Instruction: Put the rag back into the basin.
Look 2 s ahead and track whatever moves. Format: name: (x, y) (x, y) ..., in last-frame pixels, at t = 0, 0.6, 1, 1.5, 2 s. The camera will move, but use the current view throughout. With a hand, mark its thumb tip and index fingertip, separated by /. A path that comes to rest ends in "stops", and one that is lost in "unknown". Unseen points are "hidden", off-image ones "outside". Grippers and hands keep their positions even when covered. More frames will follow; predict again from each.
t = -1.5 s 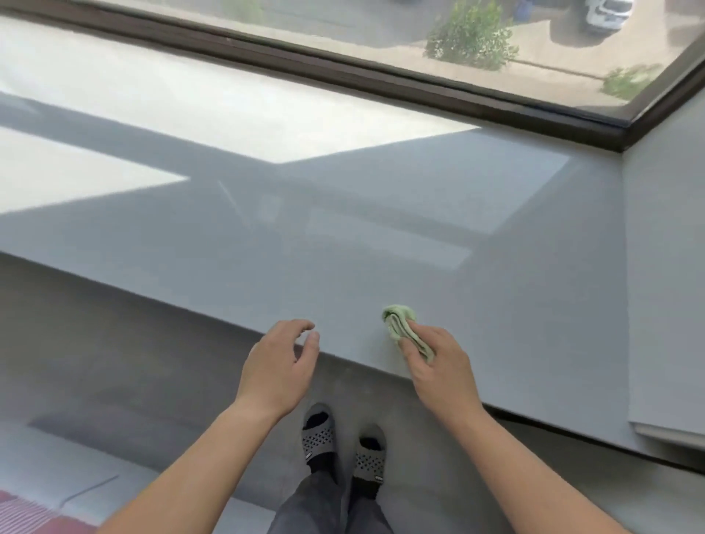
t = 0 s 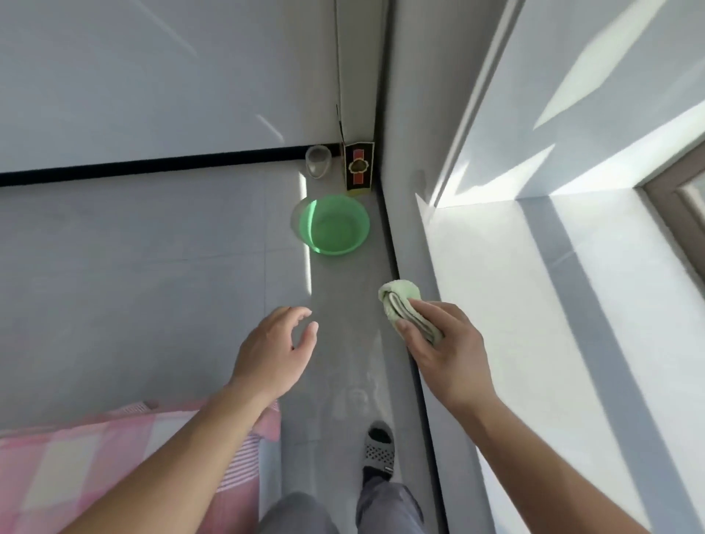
light green rag: (405, 308) (320, 159) (329, 161) (333, 200) (333, 224)
left hand: (310, 323)/(309, 313) (287, 148)/(290, 159) (327, 148)/(324, 153) (329, 194)/(327, 190) (329, 216)/(328, 216)
right hand: (402, 323)/(405, 306) (317, 164)/(323, 158) (326, 168)/(332, 164) (332, 207)/(339, 203) (327, 231)/(338, 228)

